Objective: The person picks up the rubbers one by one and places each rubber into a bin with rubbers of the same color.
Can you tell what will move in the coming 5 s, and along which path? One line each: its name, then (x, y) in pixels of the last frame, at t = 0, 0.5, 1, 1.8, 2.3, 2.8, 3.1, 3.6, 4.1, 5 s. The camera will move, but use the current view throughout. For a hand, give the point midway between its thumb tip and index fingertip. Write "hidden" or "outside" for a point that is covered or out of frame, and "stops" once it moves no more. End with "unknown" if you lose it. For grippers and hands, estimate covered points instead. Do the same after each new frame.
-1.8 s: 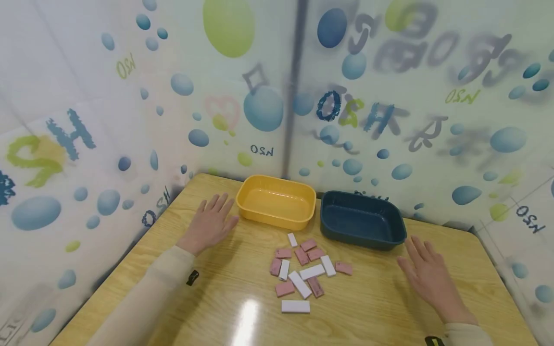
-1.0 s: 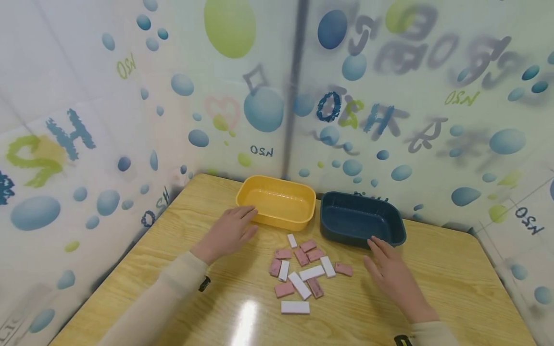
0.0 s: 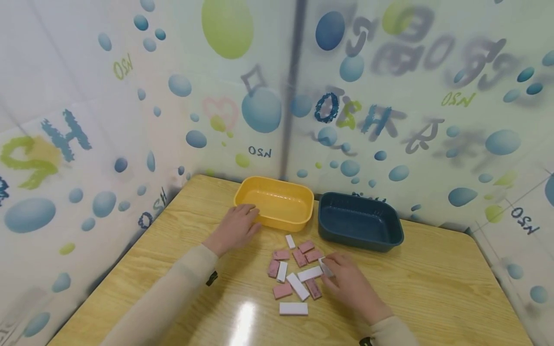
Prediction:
small white eraser: (324, 264) (323, 265) (324, 266) (325, 265) (325, 252) (317, 230) (314, 224) (308, 219) (301, 215) (295, 217)
left hand: (254, 217) (244, 207) (235, 200) (236, 196) (236, 197) (233, 197) (233, 199) (233, 207) stops
right hand: (318, 268) (322, 274) (324, 273) (325, 276) (327, 261) (319, 239) (315, 230) (309, 226) (301, 221) (300, 220)

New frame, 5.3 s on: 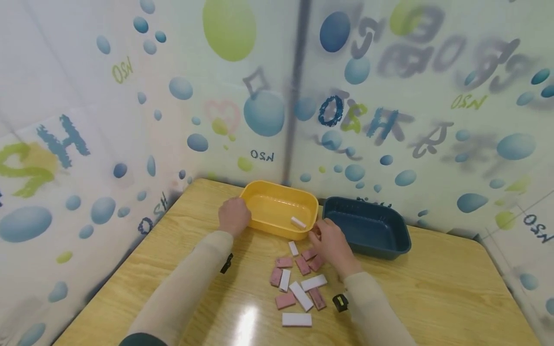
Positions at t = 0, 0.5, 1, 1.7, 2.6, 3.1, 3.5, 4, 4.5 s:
long white eraser: (313, 283) (313, 283) (313, 283) (313, 283) (313, 276) (314, 256) (308, 232) (298, 227) (297, 226)
right hand: (309, 234) (318, 243) (322, 259) (320, 280) (319, 275) (319, 255) (311, 236) (301, 231) (298, 230)

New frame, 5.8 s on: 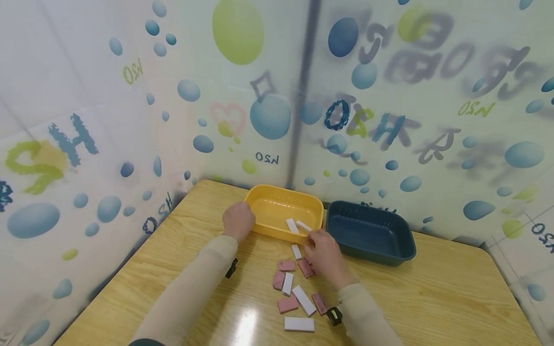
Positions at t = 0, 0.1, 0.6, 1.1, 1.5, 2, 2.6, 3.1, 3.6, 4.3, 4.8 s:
small white eraser: (296, 252) (296, 252) (296, 252) (295, 251) (295, 251) (294, 252) (298, 238) (302, 231) (305, 228) (302, 229) (301, 229)
right hand: (302, 245) (300, 249) (296, 261) (295, 258) (296, 258) (297, 259) (299, 242) (304, 237) (307, 233) (307, 234) (307, 244)

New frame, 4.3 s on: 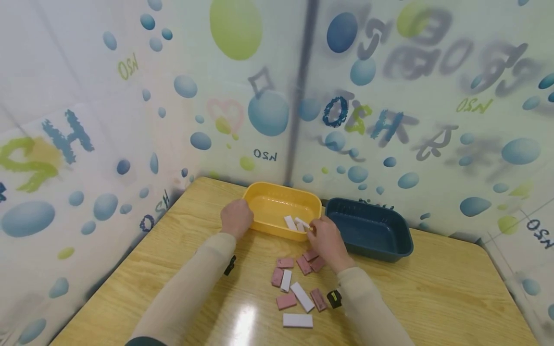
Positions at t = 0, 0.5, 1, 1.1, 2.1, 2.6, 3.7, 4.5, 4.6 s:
long white eraser: (302, 297) (302, 297) (302, 297) (302, 297) (301, 297) (301, 296) (299, 284) (307, 245) (308, 241)
right hand: (305, 231) (305, 241) (308, 258) (308, 263) (306, 305) (305, 308) (307, 295) (308, 254) (308, 250)

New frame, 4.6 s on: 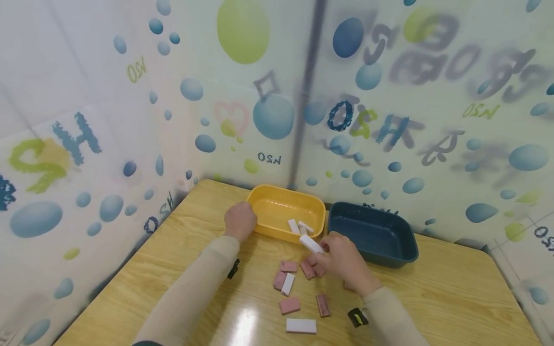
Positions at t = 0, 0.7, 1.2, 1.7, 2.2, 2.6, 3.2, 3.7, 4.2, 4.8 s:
long white eraser: (312, 245) (311, 228) (310, 225) stops
right hand: (312, 254) (314, 238) (312, 233) (312, 232) (314, 233) (312, 243) (295, 273) (282, 294) (283, 293) (293, 290)

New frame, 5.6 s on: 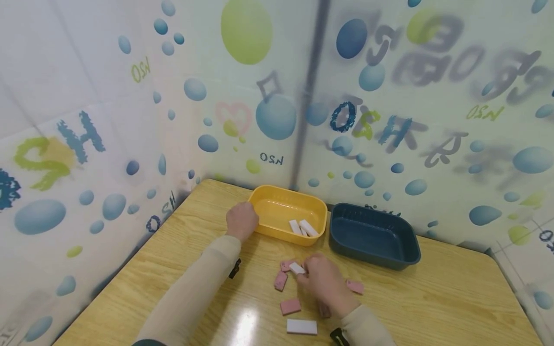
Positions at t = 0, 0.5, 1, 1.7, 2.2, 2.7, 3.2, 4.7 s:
small white eraser: (297, 269) (297, 247) (300, 235) (299, 229) (297, 227) (296, 227) (300, 230) (300, 231)
right hand: (300, 278) (300, 256) (302, 244) (299, 235) (296, 230) (292, 231) (297, 232) (306, 281)

